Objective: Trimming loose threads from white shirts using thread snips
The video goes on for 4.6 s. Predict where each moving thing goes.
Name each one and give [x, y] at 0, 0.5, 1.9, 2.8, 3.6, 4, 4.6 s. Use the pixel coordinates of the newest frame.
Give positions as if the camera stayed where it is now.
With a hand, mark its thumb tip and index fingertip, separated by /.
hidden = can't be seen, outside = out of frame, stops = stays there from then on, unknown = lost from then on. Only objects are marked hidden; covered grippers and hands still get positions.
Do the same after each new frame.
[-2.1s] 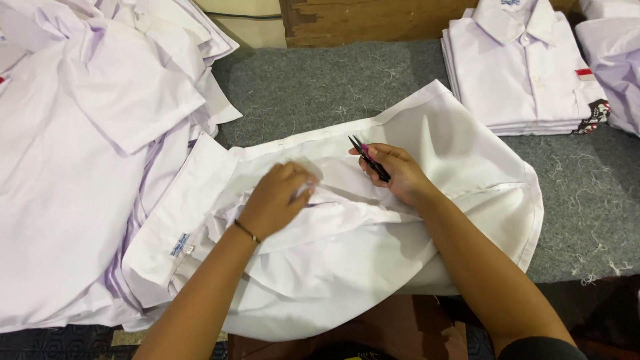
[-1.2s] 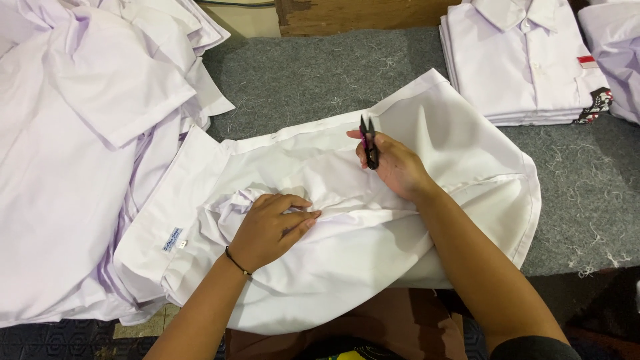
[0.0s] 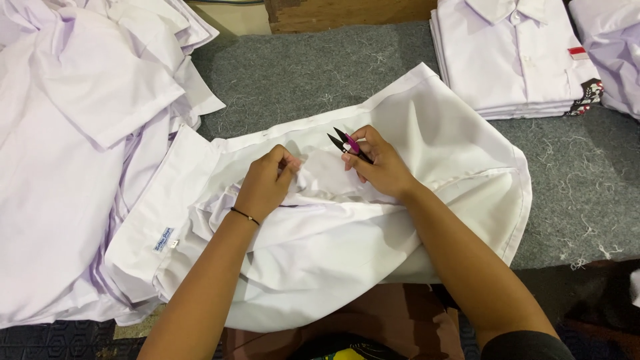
black and pink thread snips: [350, 146] [349, 149] [350, 143] [335, 169] [330, 175] [326, 181] [301, 219]
white shirt with blue collar label: [328, 205] [328, 205] [328, 202] [324, 207] [320, 213] [317, 215] [316, 224]
left hand: [297, 164]/[294, 168] [311, 205]/[298, 193] [254, 85]/[255, 100] [227, 215]/[211, 188] [271, 243]/[278, 240] [278, 241]/[275, 224] [269, 240]/[268, 238]
right hand: [346, 157]/[349, 144] [347, 160]/[347, 148] [349, 149]/[344, 151] [325, 187]/[330, 167] [320, 188]/[331, 193] [316, 184]/[322, 189] [293, 218]/[294, 215]

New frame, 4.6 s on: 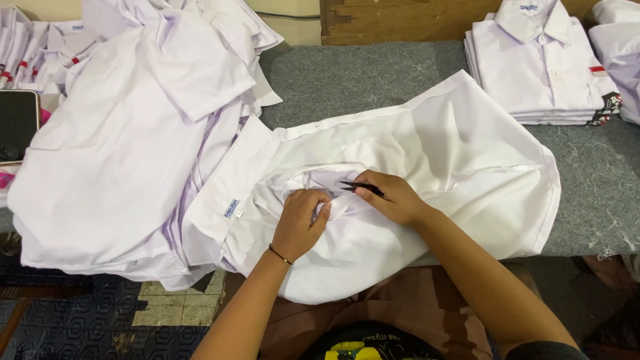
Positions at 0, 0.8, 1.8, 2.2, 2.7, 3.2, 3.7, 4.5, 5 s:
black and pink thread snips: [362, 187] [346, 200] [344, 200] [344, 200] [346, 197] [352, 193] [355, 192] [364, 176] [297, 182]
left hand: [332, 205]/[329, 204] [328, 208]/[325, 209] [327, 207]/[324, 207] [327, 207]/[324, 207] [327, 207]/[324, 207] [323, 205]/[322, 203] [264, 191]/[260, 178] [266, 190]/[270, 172] [279, 190]/[279, 195]
right hand: [357, 185]/[354, 185] [351, 202]/[358, 202] [349, 205]/[356, 203] [351, 203]/[359, 203] [351, 203]/[355, 196] [353, 197]/[355, 190] [357, 198]/[356, 184] [361, 181]/[367, 172] [293, 184]/[296, 179]

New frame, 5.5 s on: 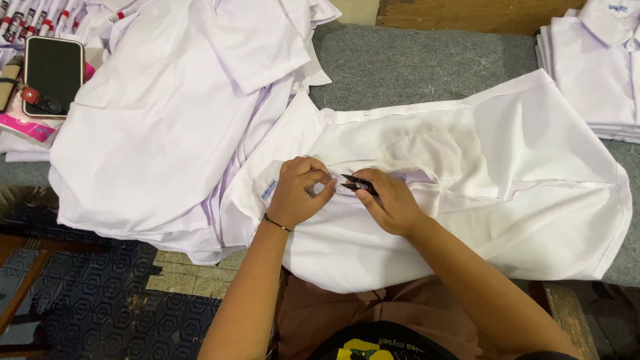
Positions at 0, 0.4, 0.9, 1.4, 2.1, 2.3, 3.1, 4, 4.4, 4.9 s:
black and pink thread snips: [360, 185] [359, 178] [360, 177] [364, 173] [364, 172] [366, 171] [367, 168] [364, 171] [368, 168] [372, 173]
left hand: [334, 183]/[329, 187] [338, 189]/[336, 173] [344, 178]/[340, 174] [320, 159]/[322, 160] [321, 173]/[324, 159] [327, 178]/[327, 176] [324, 172]/[328, 166] [327, 165]/[326, 177] [318, 152]/[318, 164] [270, 171]/[267, 184]
right hand: [357, 188]/[353, 176] [359, 181]/[357, 173] [358, 178]/[357, 174] [363, 172]/[360, 171] [365, 172]/[359, 170] [367, 170]/[361, 168] [370, 166]/[364, 165] [357, 178]/[356, 179] [359, 175]/[362, 177] [360, 178]/[365, 179]

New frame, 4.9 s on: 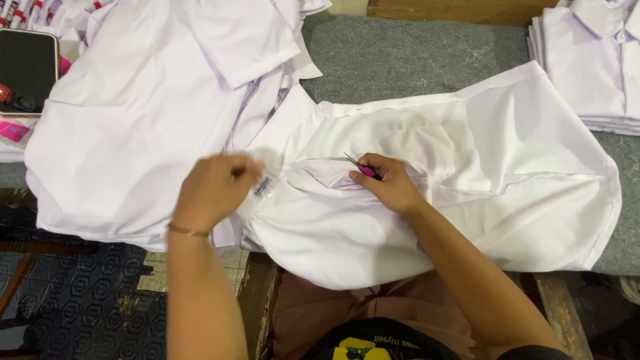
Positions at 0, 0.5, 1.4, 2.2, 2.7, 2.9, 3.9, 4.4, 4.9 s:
black and pink thread snips: [365, 169] [364, 170] [317, 154] [315, 161] [313, 161] [313, 161] [446, 168] [583, 175] [585, 160]
white shirt with blue collar label: [419, 182] [412, 182] [416, 184] [416, 184] [416, 184] [417, 183] [429, 189] stops
left hand: [260, 169]/[257, 183] [299, 170]/[302, 152] [292, 164]/[285, 140] [291, 165]/[269, 125] [291, 165]/[270, 127] [292, 164]/[271, 126] [316, 174]/[315, 165] [335, 183]/[347, 173] [376, 186]/[373, 169]
right hand: [353, 174]/[358, 175] [351, 176]/[356, 174] [305, 161]/[312, 146] [306, 167]/[312, 158] [306, 165]/[312, 159] [306, 164]/[311, 160] [426, 168]/[435, 163] [569, 195]/[573, 175] [565, 169]/[575, 164]

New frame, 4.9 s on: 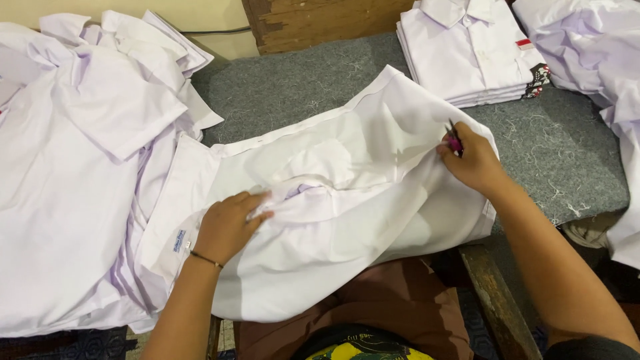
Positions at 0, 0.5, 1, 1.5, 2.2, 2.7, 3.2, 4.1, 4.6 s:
black and pink thread snips: [454, 139] [449, 80] [402, 101] [337, 168] [340, 139] [360, 66] [311, 145] [196, 219] [188, 231]
white shirt with blue collar label: [320, 203] [331, 194] [309, 193] [309, 197] [303, 193] [301, 193] [301, 193] [299, 197] [298, 200]
left hand: [269, 215]/[267, 200] [221, 128]/[212, 130] [233, 149]/[236, 127] [316, 183]/[315, 178] [304, 170]/[303, 164] [302, 176]/[301, 163] [325, 223]/[328, 205] [211, 263]/[177, 220] [204, 272]/[169, 212]
right hand: [441, 151]/[449, 144] [441, 86]/[452, 89] [399, 113]/[409, 92] [337, 179]/[342, 169] [333, 152]/[337, 144] [352, 82]/[355, 71] [305, 157]/[300, 149] [203, 231]/[200, 224] [191, 255]/[193, 239]

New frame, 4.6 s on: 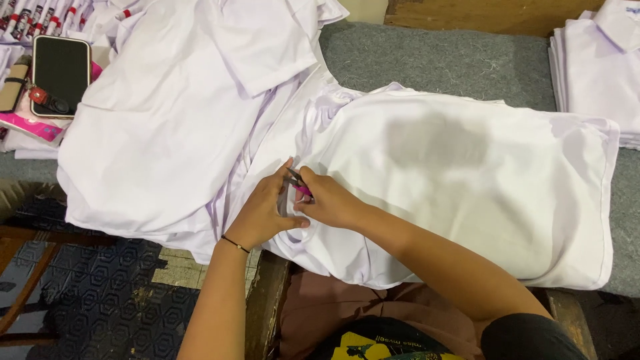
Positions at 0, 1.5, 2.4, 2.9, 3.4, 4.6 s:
black and pink thread snips: [299, 185] [350, 157] [437, 68] [438, 73] [363, 140] [339, 138]
left hand: [308, 230]/[287, 160] [352, 211]/[354, 191] [351, 213]/[357, 188] [350, 214]/[358, 188] [347, 217]/[349, 189] [344, 230]/[344, 194]
right hand: [296, 209]/[301, 194] [343, 179]/[348, 167] [419, 93]/[433, 81] [424, 72]/[427, 69] [362, 159]/[368, 148] [340, 147]/[347, 140]

